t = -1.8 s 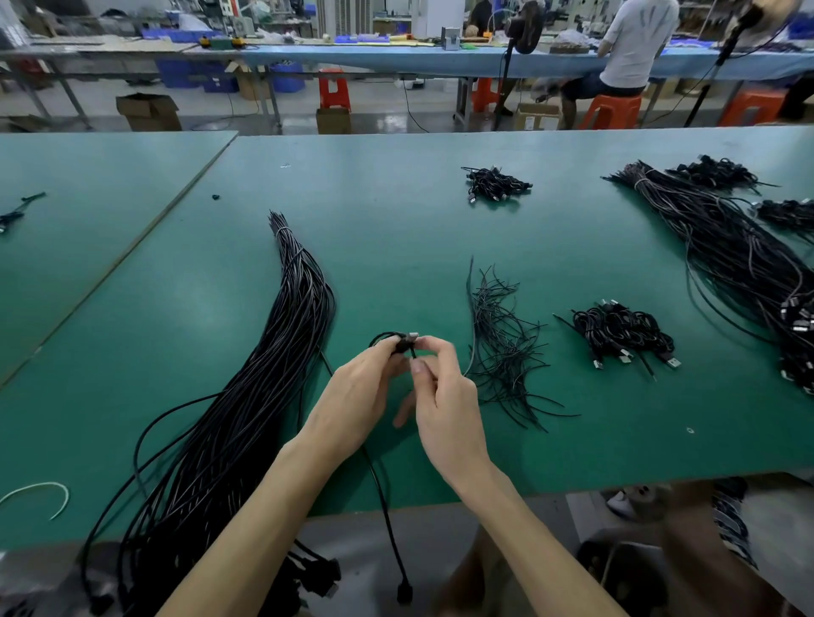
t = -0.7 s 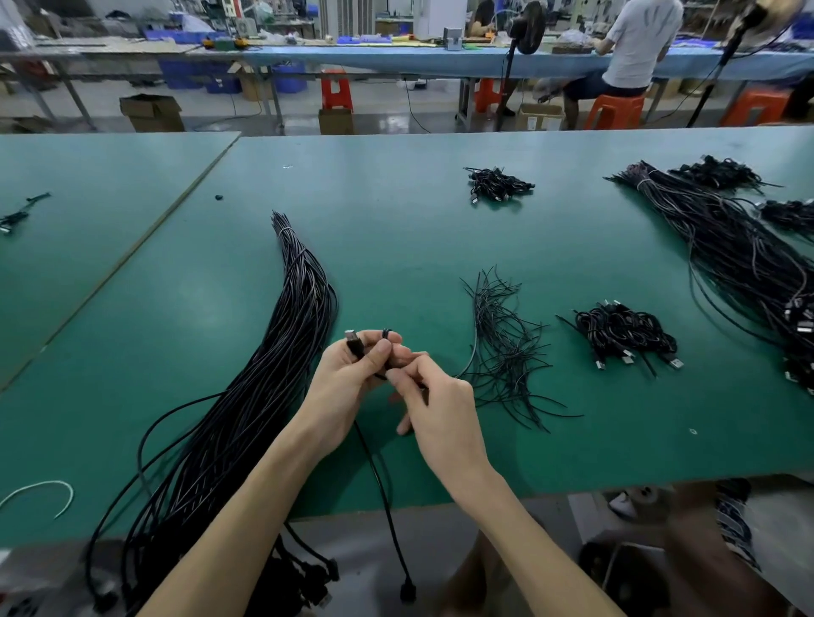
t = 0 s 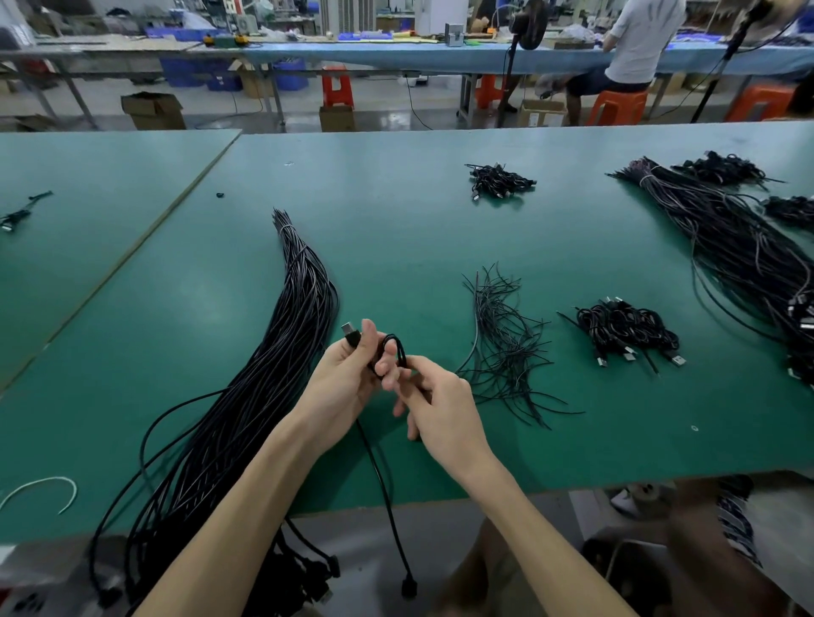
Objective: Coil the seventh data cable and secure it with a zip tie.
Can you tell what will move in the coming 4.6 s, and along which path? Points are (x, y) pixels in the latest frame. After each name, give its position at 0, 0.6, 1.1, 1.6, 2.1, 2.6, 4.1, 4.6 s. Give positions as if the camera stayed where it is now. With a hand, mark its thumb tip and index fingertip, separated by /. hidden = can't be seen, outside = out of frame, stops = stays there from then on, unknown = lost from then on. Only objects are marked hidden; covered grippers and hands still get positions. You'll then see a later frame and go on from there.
left hand: (375, 322)/(398, 353) (377, 329)/(410, 331) (367, 313)/(416, 335) (383, 339)/(412, 333) (384, 337)/(409, 339) (375, 332)/(397, 341) (380, 368)/(391, 350) (374, 346)/(389, 345)
right hand: (401, 375)/(390, 378) (405, 363)/(399, 389) (380, 378)/(388, 373) (391, 369)/(399, 385) (388, 374)/(389, 378) (389, 367)/(386, 361) (410, 362)/(410, 372) (406, 373)/(391, 349)

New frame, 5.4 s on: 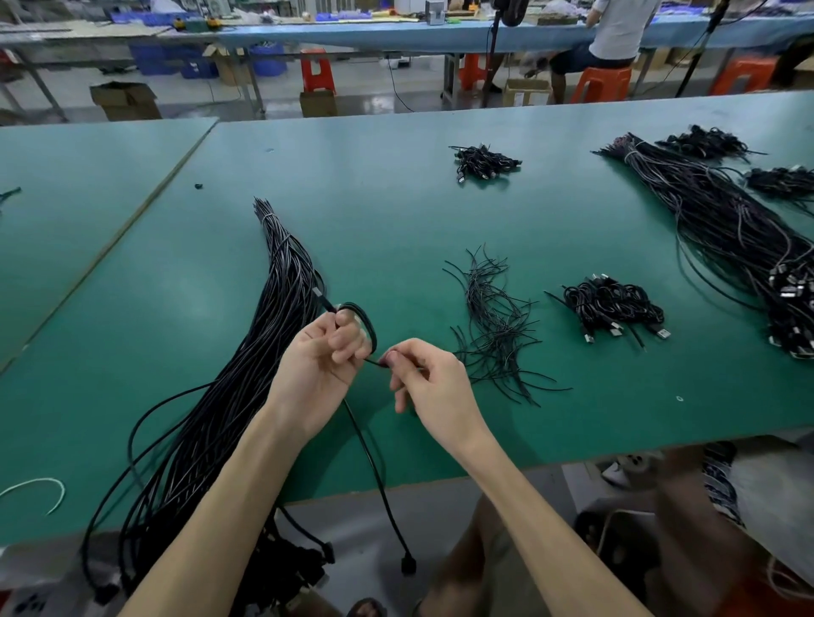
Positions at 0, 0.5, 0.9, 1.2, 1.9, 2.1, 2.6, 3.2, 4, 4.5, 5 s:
black USB data cable: (361, 324) (403, 362) (390, 344) (380, 338) (368, 337) (367, 338) (367, 333) (371, 341) (380, 337) (382, 337) (374, 340)
left hand: (352, 334)/(345, 325) (374, 376)/(395, 371) (370, 362)/(390, 347) (372, 344)/(391, 336) (359, 327)/(379, 323) (358, 326)/(376, 323) (353, 325)/(361, 327) (364, 332)/(380, 337) (369, 330)/(383, 330) (376, 338)/(386, 323) (379, 343)/(381, 335)
right hand: (393, 353)/(384, 365) (419, 350)/(406, 349) (411, 345)/(402, 344) (394, 349)/(391, 362) (377, 353)/(379, 394) (377, 352)/(378, 392) (381, 359)/(384, 347) (380, 370)/(380, 338) (387, 361)/(380, 328) stops

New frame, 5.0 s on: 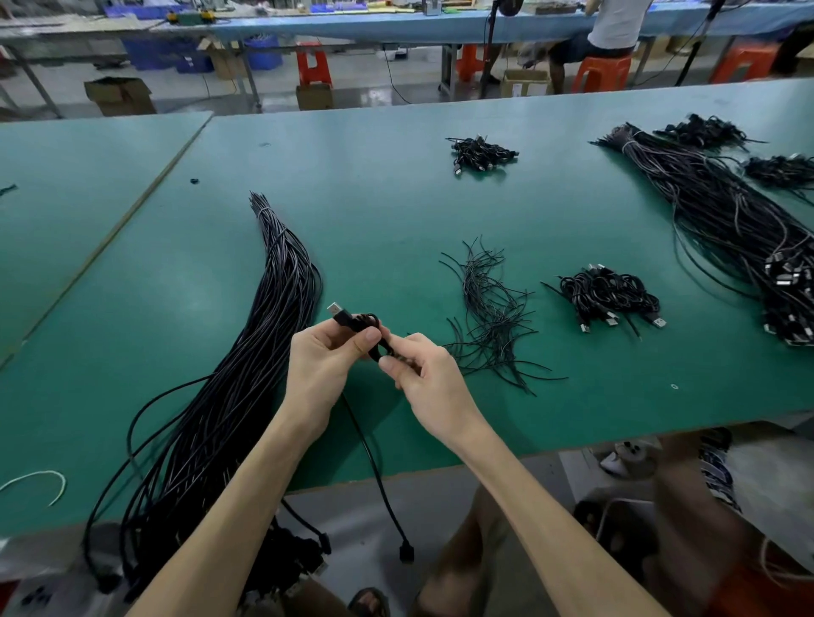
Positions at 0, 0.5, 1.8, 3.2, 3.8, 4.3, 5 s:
black USB data cable: (371, 331) (368, 330) (367, 335) (397, 347) (405, 342) (391, 347) (367, 309)
left hand: (376, 334)/(379, 326) (377, 339)/(380, 334) (384, 341)/(385, 331) (355, 362)/(392, 324) (379, 350)/(388, 366) (377, 350)/(371, 371) (350, 317)/(352, 341)
right hand: (389, 356)/(380, 324) (376, 355)/(380, 363) (381, 352)/(381, 339) (396, 349)/(381, 348) (406, 342)/(395, 336) (392, 352)/(380, 340) (446, 337)/(445, 325)

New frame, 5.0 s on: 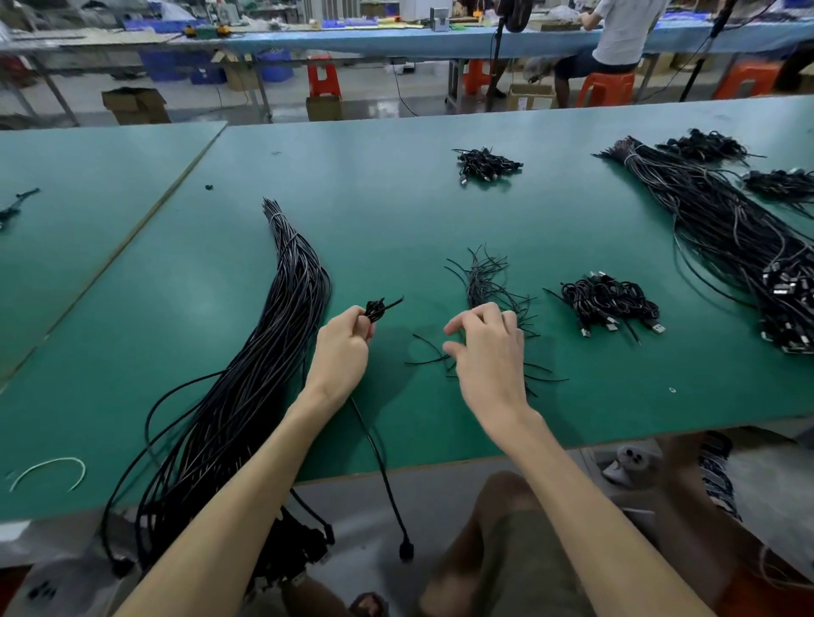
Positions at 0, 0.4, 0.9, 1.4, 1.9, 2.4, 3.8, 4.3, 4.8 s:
black USB data cable: (374, 312) (370, 311) (358, 303) (410, 330) (399, 337) (381, 325) (383, 332) stops
left hand: (358, 319)/(359, 342) (358, 319)/(365, 341) (351, 313)/(364, 332) (400, 331)/(394, 360) (390, 317)/(391, 360) (364, 305)/(371, 350) (373, 320)/(375, 354) (379, 314)/(381, 354) (377, 310)/(373, 357)
right hand: (449, 340)/(449, 329) (453, 337)/(452, 342) (425, 317)/(432, 324) (404, 325)/(423, 334) (394, 324)/(413, 333) (387, 336)/(395, 337) (378, 345)/(388, 328) (371, 346)/(384, 327) (373, 343)/(380, 339)

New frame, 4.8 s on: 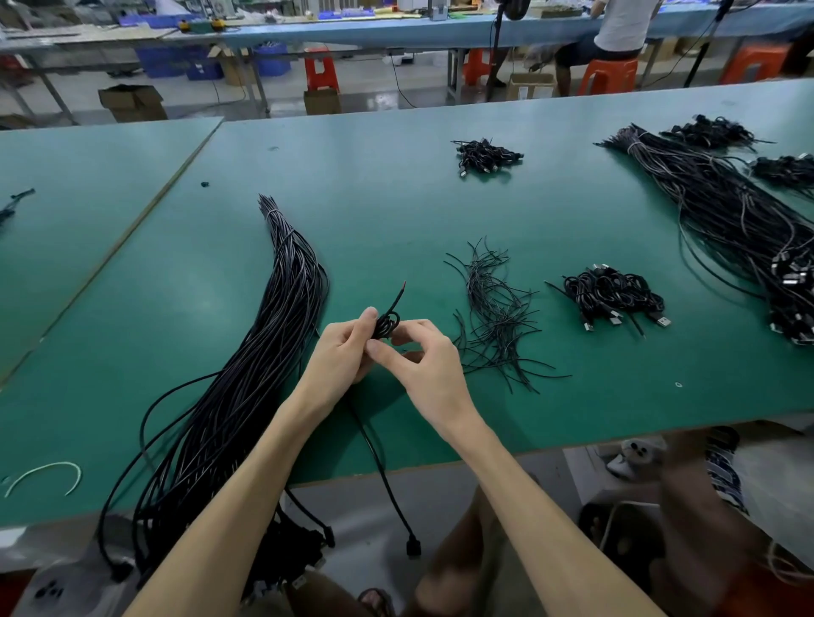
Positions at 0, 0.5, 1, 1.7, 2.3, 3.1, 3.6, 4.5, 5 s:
black USB data cable: (384, 326) (390, 329) (401, 322) (403, 322) (398, 325) (373, 342) (395, 331) (369, 352) (396, 325)
left hand: (373, 307)/(369, 355) (375, 310)/(381, 361) (381, 323)/(388, 330) (390, 331)/(389, 333) (387, 324)/(390, 347) (382, 314)/(361, 352) (367, 313)/(380, 314) (383, 322)/(373, 326) (349, 294)/(382, 325)
right hand: (369, 341)/(377, 337) (387, 345)/(379, 355) (402, 327)/(407, 345) (401, 333)/(404, 344) (398, 335)/(403, 347) (380, 355)/(386, 365) (400, 336)/(405, 350) (378, 352)/(383, 360) (415, 327)/(418, 344)

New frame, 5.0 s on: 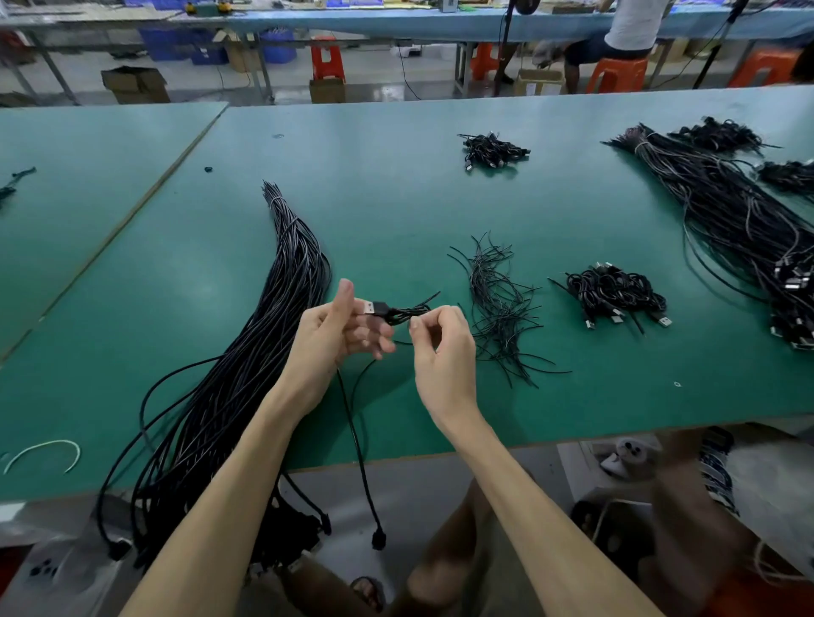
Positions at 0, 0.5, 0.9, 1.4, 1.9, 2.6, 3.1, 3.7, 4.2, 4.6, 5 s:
black USB data cable: (397, 314) (399, 312) (378, 326) (409, 315) (414, 312) (406, 320) (385, 325) (392, 327) (381, 324) (379, 317) (367, 311)
thin black tie: (404, 333) (407, 334) (409, 335) (411, 336) (410, 335) (409, 334) (394, 325) (400, 327) (387, 326) (384, 322) (367, 315)
left hand: (351, 281)/(384, 314) (357, 284)/(390, 292) (348, 279)/(399, 302) (385, 308)/(399, 312) (394, 326)/(400, 307) (384, 304)/(408, 309) (392, 337)/(391, 315) (390, 332)/(393, 317) (385, 335)/(371, 331) (382, 329)/(377, 315) (380, 323)/(370, 308)
right hand: (416, 317)/(418, 334) (394, 332)/(395, 340) (394, 327)/(392, 341) (427, 315)/(426, 328) (403, 331)/(395, 330) (426, 316)/(421, 333) (406, 319)/(407, 336) (409, 320)/(404, 330) (396, 325)/(382, 335) (390, 320)/(376, 324) (397, 312)/(388, 312)

